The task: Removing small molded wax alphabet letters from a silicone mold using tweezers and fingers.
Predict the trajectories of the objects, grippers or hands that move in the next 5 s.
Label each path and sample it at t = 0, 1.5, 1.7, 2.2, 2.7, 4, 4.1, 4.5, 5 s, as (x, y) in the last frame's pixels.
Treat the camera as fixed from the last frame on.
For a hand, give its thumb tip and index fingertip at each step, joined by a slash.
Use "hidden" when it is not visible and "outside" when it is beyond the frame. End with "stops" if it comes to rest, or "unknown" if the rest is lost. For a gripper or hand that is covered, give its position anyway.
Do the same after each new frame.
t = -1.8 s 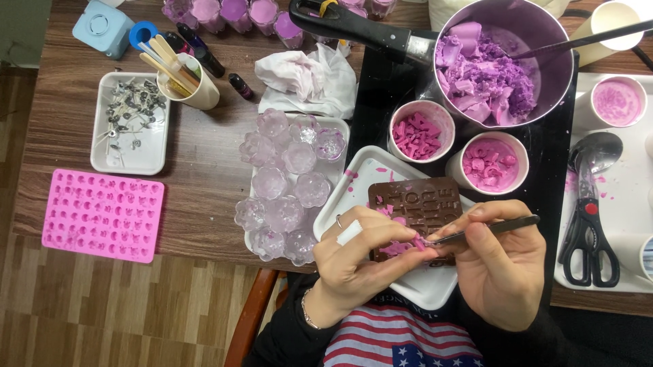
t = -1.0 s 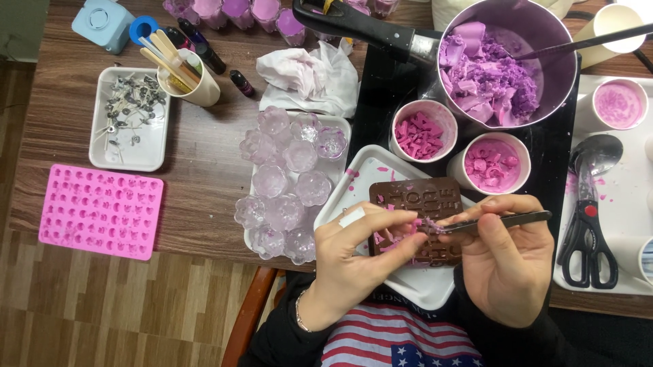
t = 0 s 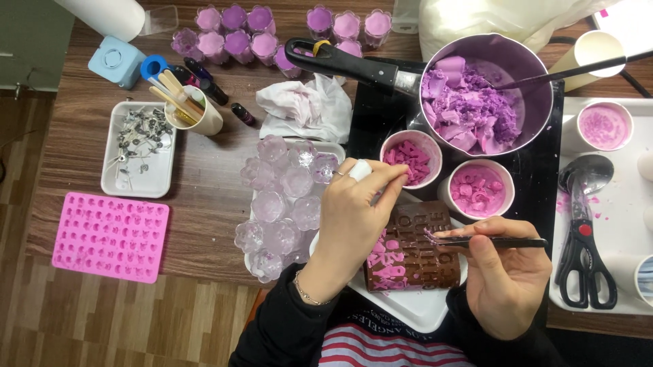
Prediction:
dark metal tweezers: (491, 242) (464, 279) (474, 287) hidden hidden hidden hidden hidden hidden
brown silicone alphabet mold: (411, 246) (410, 253) (407, 253) (395, 251) (392, 249) (396, 253) (397, 252) (395, 254) (392, 255)
small pink wax letter: (392, 245) (394, 253) (393, 254) (382, 256) (381, 259) (387, 259) (387, 259) (396, 253) (395, 263)
left hand: (403, 179)/(404, 168) (391, 263)/(354, 202) (389, 265)/(358, 208) (367, 261)/(333, 212) (365, 262)/(329, 214) (368, 257)/(341, 217) (368, 258)/(340, 215) (369, 257)/(335, 214) (384, 269)/(369, 235)
right hand: (480, 237)/(481, 230) (434, 266)/(439, 257) (447, 270)/(446, 259) (407, 288)/(391, 274) (385, 274)/(386, 255) (385, 273)/(386, 250) (386, 269)/(387, 252) (396, 258)/(401, 250) (397, 266)/(406, 258)

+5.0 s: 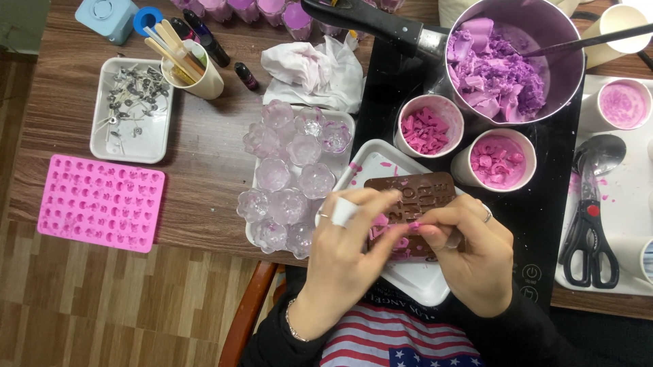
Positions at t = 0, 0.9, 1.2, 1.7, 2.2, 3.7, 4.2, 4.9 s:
dark metal tweezers: hidden (500, 226) (501, 218) (481, 219) (480, 221) (503, 244) (494, 231) (494, 238)
small pink wax letter: (414, 225) (408, 227) (403, 227) (414, 235) (420, 240) (418, 242) (419, 240) (421, 233)
left hand: (406, 229)/(394, 191) (413, 241)/(413, 212) (403, 241)/(408, 212) (415, 246)/(418, 219) (419, 249)/(425, 225) (424, 255)/(429, 229) (423, 256)/(427, 227) (418, 243)/(427, 219)
right hand: (416, 229)/(425, 221) (508, 219)/(465, 214) (534, 218)/(486, 211) (473, 221)/(468, 210) (471, 221)/(465, 208) (478, 237)/(486, 224) (479, 228)/(480, 213) (471, 230)/(476, 215)

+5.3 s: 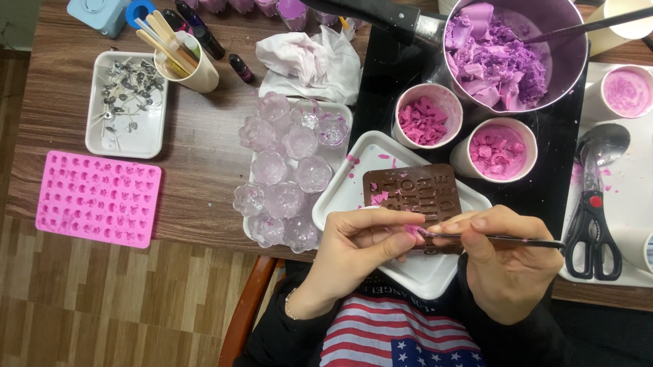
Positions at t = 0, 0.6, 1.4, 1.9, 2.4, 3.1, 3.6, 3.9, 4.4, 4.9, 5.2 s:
dark metal tweezers: (495, 240) (489, 223) (478, 213) (481, 214) (477, 218) (481, 216) (484, 219) (485, 221) (490, 234) (491, 230) (488, 225)
left hand: (408, 241)/(418, 220) (418, 245)/(419, 216) (419, 242)/(420, 219) (416, 244)/(405, 224) (422, 248)/(397, 232) (419, 256)/(422, 217) (422, 245)/(416, 219) (423, 240)/(416, 216) (413, 242)/(414, 218) stops
right hand: (469, 230)/(476, 219) (477, 220)/(474, 207) (467, 212)/(462, 197) (474, 212)/(467, 196) (467, 218)/(462, 203) (467, 215)/(463, 200) (470, 217)/(466, 202) (470, 217)/(471, 208) (468, 225)/(473, 212) (470, 222)/(474, 209) (472, 220)/(473, 205)

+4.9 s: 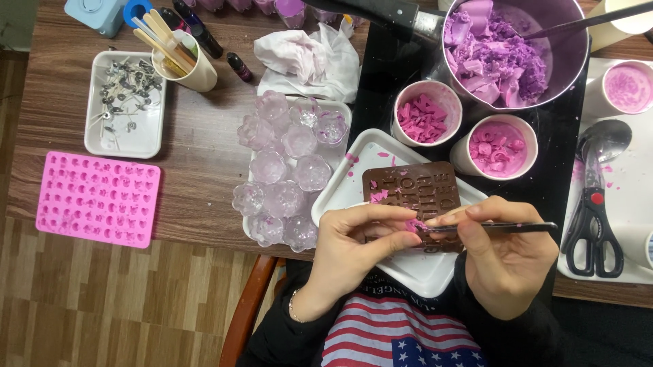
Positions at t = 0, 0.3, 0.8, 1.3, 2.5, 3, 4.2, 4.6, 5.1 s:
dark metal tweezers: (490, 227) (486, 222) (491, 239) (489, 222) (482, 214) (485, 222) (486, 218) (490, 219) (492, 220)
left hand: (411, 239)/(410, 212) (414, 241)/(414, 215) (408, 240)/(410, 216) (416, 242)/(415, 214) (423, 248)/(416, 218) stops
right hand: (468, 220)/(472, 206) (470, 218)/(471, 203) (463, 226)/(470, 220) (471, 219)/(473, 202) (472, 212)/(469, 194) (467, 219)/(468, 205) (470, 215)/(470, 200) (475, 216)/(474, 205) (475, 217)/(475, 207)

